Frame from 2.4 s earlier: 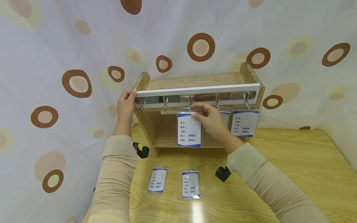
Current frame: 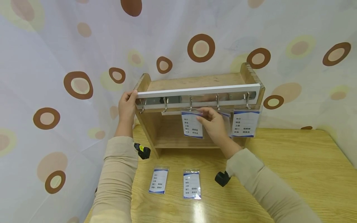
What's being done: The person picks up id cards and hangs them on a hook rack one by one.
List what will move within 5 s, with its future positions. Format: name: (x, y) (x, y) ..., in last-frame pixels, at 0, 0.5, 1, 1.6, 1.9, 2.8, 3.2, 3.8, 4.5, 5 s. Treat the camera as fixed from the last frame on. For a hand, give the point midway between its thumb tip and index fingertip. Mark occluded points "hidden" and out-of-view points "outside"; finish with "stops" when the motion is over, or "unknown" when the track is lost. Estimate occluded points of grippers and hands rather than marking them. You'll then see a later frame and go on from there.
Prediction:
right hand: (200, 114) (204, 127) (206, 138) (203, 151) (202, 156) (198, 166) (198, 169) (198, 175) (201, 178) (200, 170)

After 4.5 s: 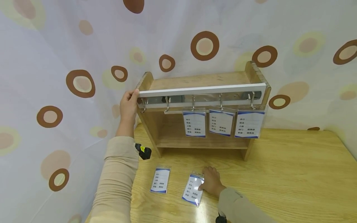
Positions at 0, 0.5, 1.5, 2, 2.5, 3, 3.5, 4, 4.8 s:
blue and white ID card: (193, 190) (193, 187) (191, 175) (187, 161) (182, 150) (176, 139) (172, 134) (170, 131) (167, 130)
right hand: (203, 179) (202, 171) (195, 158) (193, 144) (187, 134) (183, 125) (179, 118) (177, 113) (173, 111)

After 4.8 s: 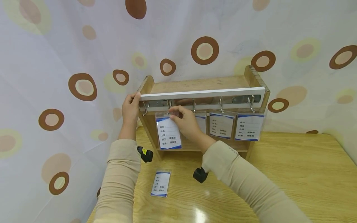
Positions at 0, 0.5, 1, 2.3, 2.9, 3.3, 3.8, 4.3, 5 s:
blue and white ID card: (168, 132) (169, 132) (170, 130) (171, 125) stops
left hand: (146, 95) (146, 95) (146, 94) (145, 94) (141, 104) (142, 119) (147, 137) (155, 151) (164, 165)
right hand: (174, 114) (173, 113) (174, 114) (177, 112) (187, 107) (209, 103) (244, 95) (270, 90) (270, 90)

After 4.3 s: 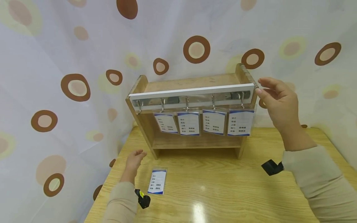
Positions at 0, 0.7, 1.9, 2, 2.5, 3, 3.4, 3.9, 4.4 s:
left hand: (150, 150) (160, 164) (160, 170) (160, 170) (159, 173) (161, 173) (161, 171) (159, 170) (160, 165)
right hand: (258, 86) (259, 86) (249, 88) stops

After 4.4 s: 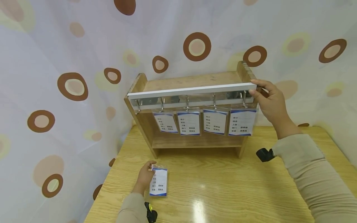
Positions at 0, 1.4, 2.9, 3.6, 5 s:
blue and white ID card: (158, 181) (157, 154) (143, 133) (142, 131) hidden
left hand: (160, 164) (155, 139) (140, 117) (140, 114) unknown

